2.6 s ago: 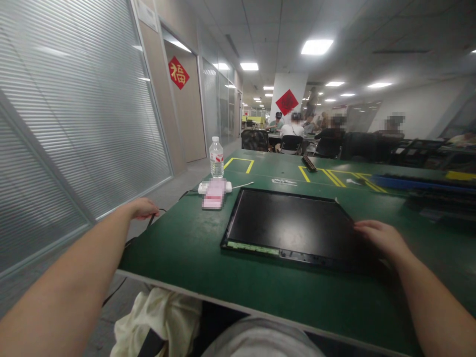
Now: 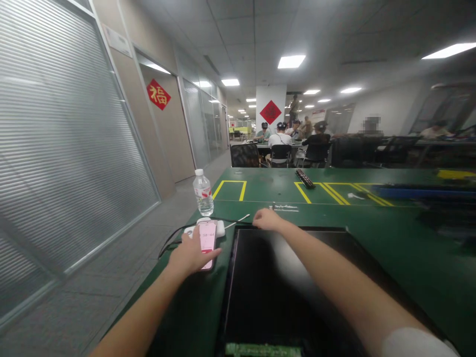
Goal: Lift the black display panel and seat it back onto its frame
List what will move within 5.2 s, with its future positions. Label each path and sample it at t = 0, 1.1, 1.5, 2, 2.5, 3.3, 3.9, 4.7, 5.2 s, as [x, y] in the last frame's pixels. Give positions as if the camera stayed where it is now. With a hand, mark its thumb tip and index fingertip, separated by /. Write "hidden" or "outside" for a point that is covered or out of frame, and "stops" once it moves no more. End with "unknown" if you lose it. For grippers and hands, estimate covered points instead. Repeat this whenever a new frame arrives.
smartphone with pink screen: [207, 241] [207, 240] [190, 225] [190, 228] [190, 227] [192, 233] [192, 241] [193, 251] [201, 262]
white power bank: [205, 231] [205, 231] [205, 231] [205, 231] [205, 231] [205, 231] [207, 242] [193, 273] [191, 294]
short white charging cable: [237, 221] [236, 221] [219, 221] [204, 250] [201, 252] [201, 264] [201, 272] [186, 298] [180, 325]
left hand: [218, 248]/[196, 228] [215, 251]/[202, 222] [199, 219]/[186, 218] [204, 218]/[179, 220] [207, 219]/[175, 217] [210, 233]/[176, 217] unknown
right hand: [255, 225]/[253, 226] [245, 214]/[244, 214] [215, 219]/[218, 219] [205, 248]/[206, 250] [206, 249]/[205, 252] [192, 261]/[204, 241] [209, 252]/[210, 229] [206, 274]/[203, 252] [212, 281]/[218, 255]

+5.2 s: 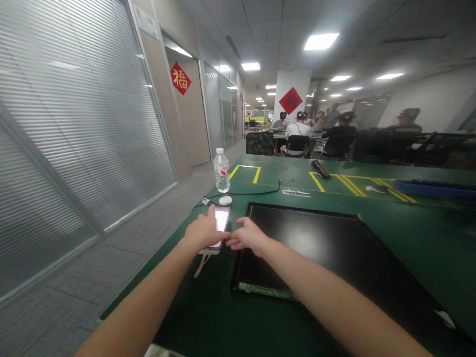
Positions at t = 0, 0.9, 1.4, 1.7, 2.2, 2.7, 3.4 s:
white power bank: [210, 247] [207, 242] [211, 232] [208, 231] [204, 231] [205, 229] [201, 229]
short white charging cable: [200, 270] [216, 274] [211, 273] [206, 273] stops
left hand: [228, 235]/[211, 206] [217, 211]/[210, 203] [212, 229]/[214, 218] [204, 228]/[210, 220] [198, 227]/[204, 218] [197, 224]/[202, 217] [253, 271]/[254, 262]
right hand: [227, 241]/[233, 223] [226, 217]/[234, 213] [232, 216]/[229, 219] unknown

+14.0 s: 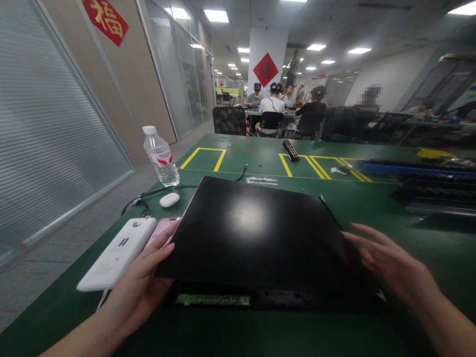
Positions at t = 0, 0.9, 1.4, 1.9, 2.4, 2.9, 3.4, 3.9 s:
black display panel: [257, 233] [253, 230] [266, 239] [266, 242] [268, 245] stops
left hand: [182, 242]/[181, 222] [168, 243]/[169, 218] [195, 248]/[192, 228] [198, 252]/[197, 231] [204, 258]/[201, 232] [202, 260]/[199, 233] [201, 265]/[202, 230] [201, 268]/[203, 237]
right hand: [368, 241]/[353, 227] [380, 242]/[354, 234] [372, 242]/[357, 239] unknown

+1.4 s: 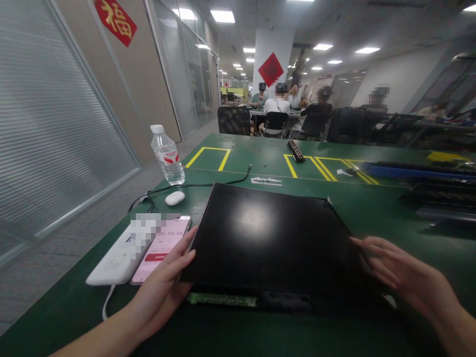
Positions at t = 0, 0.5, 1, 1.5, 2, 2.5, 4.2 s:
left hand: [201, 247]/[197, 227] [204, 251]/[202, 229] [210, 257]/[206, 230] [207, 258]/[204, 232] [207, 264]/[208, 229] [206, 267]/[208, 236] [199, 286]/[222, 269]

